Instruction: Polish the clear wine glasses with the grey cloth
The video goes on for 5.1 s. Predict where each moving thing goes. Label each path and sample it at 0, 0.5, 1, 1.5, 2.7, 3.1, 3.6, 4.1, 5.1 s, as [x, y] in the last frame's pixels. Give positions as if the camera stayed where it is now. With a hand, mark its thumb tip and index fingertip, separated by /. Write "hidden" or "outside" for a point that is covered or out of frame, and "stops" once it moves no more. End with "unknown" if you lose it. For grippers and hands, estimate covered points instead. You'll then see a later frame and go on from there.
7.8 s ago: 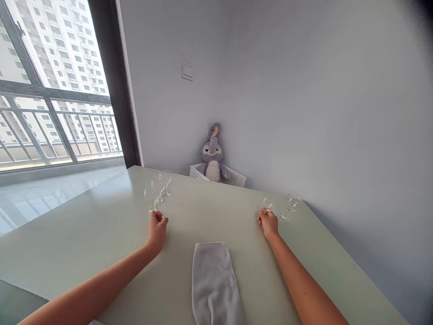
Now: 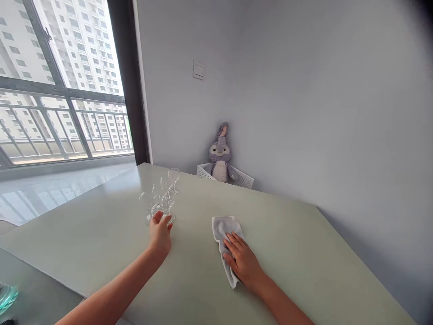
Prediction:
grey cloth: [228, 244] [234, 248] [264, 244] [223, 244] [245, 240] [245, 239] [253, 241] [256, 242] [247, 227]
clear wine glass: [166, 207] [177, 209] [220, 211] [221, 218] [237, 219] [239, 216] [243, 218] [243, 219] [240, 220]
left hand: [170, 214]/[163, 211] [187, 204]/[181, 203] [222, 214]/[216, 204] [221, 222]/[223, 214] [234, 224]/[234, 220] [237, 223]/[235, 211] [238, 223]/[238, 218] [240, 226]/[238, 224] [236, 228]/[229, 235]
right hand: [226, 255]/[223, 241] [231, 250]/[227, 248] [274, 225]/[269, 233] [224, 232]/[221, 229] [244, 229]/[240, 229] [247, 220]/[241, 219] [249, 227]/[246, 228] [253, 230]/[249, 229] [241, 219]/[239, 217]

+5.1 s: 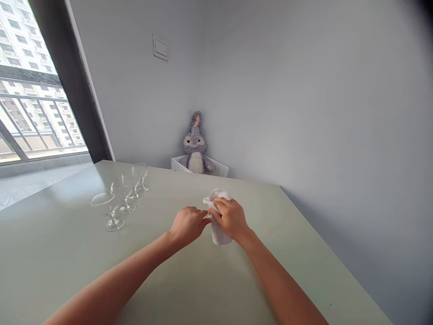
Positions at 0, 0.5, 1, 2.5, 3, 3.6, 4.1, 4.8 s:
grey cloth: [218, 215] [209, 217] [214, 221] [211, 218] [197, 238] stops
clear wine glass: [213, 209] [209, 206] [212, 201] [203, 206] [194, 197] [261, 196] [271, 199] [271, 198]
left hand: [208, 218]/[202, 225] [209, 219]/[206, 221] [206, 205]/[207, 199] [210, 214]/[203, 199] [202, 205]/[196, 193] [193, 208]/[191, 204] [193, 212]/[193, 206] [111, 216]/[86, 213]
right hand: [212, 208]/[211, 206] [223, 203]/[208, 204] [214, 207]/[206, 211] [210, 213]/[208, 212] [205, 211]/[205, 205] [256, 200]/[255, 201] [266, 207]/[271, 206] [192, 211]/[198, 219]

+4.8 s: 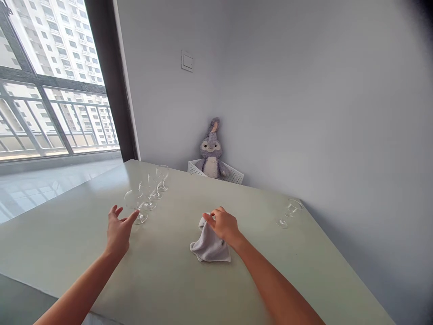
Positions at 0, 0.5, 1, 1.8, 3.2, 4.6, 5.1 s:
grey cloth: [210, 243] [218, 225] [218, 229] [218, 236] [220, 239] [226, 229] [226, 245]
clear wine glass: [136, 206] [150, 203] [210, 202] [218, 222] [220, 226] [229, 214] [223, 215]
left hand: [140, 210]/[121, 205] [161, 206]/[155, 204] [204, 206]/[205, 194] [213, 221]/[220, 213] [211, 230]/[204, 235] [221, 222]/[222, 209] [224, 215]/[224, 207]
right hand: [208, 215]/[214, 224] [235, 213]/[230, 212] unknown

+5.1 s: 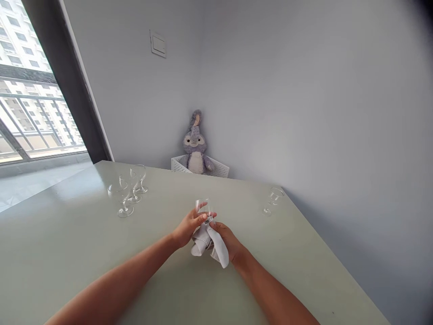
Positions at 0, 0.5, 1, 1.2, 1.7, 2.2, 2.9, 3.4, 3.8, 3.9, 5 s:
grey cloth: [210, 244] [216, 212] [211, 222] [210, 231] [199, 250] [199, 250] [199, 250] [195, 236] [212, 216] [222, 214] [213, 239]
clear wine glass: [204, 214] [200, 212] [198, 207] [188, 194] [224, 206] [258, 199] [260, 205] [260, 201] stops
clear wine glass: [121, 199] [121, 199] [121, 199] [121, 199] [121, 199] [121, 199] [117, 200] [121, 207] [176, 192] [185, 196] [195, 230]
left hand: [206, 213]/[207, 204] [205, 210]/[197, 205] [201, 203]/[196, 196] [191, 193]/[183, 186] [215, 226]/[208, 202] [205, 222]/[206, 216] [130, 205]/[114, 206] [134, 204]/[126, 202] [179, 201]/[174, 196] [188, 203]/[181, 197] [198, 223]/[198, 239]
right hand: [212, 220]/[207, 229] [214, 224]/[210, 220] [213, 216]/[212, 214] [210, 222]/[209, 217] [221, 214]/[220, 218] [251, 204]/[250, 209] [254, 217]/[256, 218] [177, 250]/[182, 251] [228, 199]/[224, 205] [234, 198]/[231, 205] [210, 234]/[206, 231]

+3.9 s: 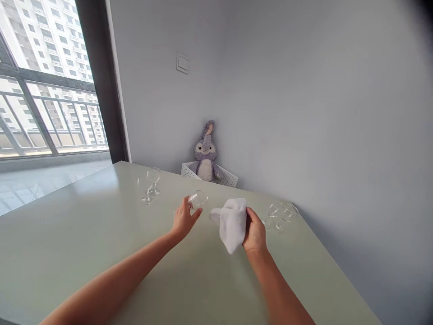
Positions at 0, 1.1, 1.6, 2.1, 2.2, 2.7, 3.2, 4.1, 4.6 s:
grey cloth: [231, 224] [222, 248] [224, 236] [231, 208] [209, 221] [224, 216] [216, 238] [213, 247] [204, 275]
clear wine glass: [196, 201] [207, 236] [216, 222] [206, 220] [206, 224] [218, 217] [208, 215] [200, 211] [215, 217]
left hand: [198, 209]/[192, 202] [208, 230]/[207, 246] [213, 229]/[212, 224] [206, 224]/[206, 228] [206, 232]/[205, 233] [210, 223]/[213, 207] [210, 215]/[213, 211] [210, 214]/[199, 199] [218, 229]/[210, 206]
right hand: [245, 208]/[242, 215] [221, 243]/[216, 239] [222, 234]/[217, 224] [229, 227]/[223, 216] [210, 232]/[206, 227] [232, 214]/[227, 212] [219, 223]/[213, 226] [213, 226]/[210, 235] [219, 223]/[216, 222]

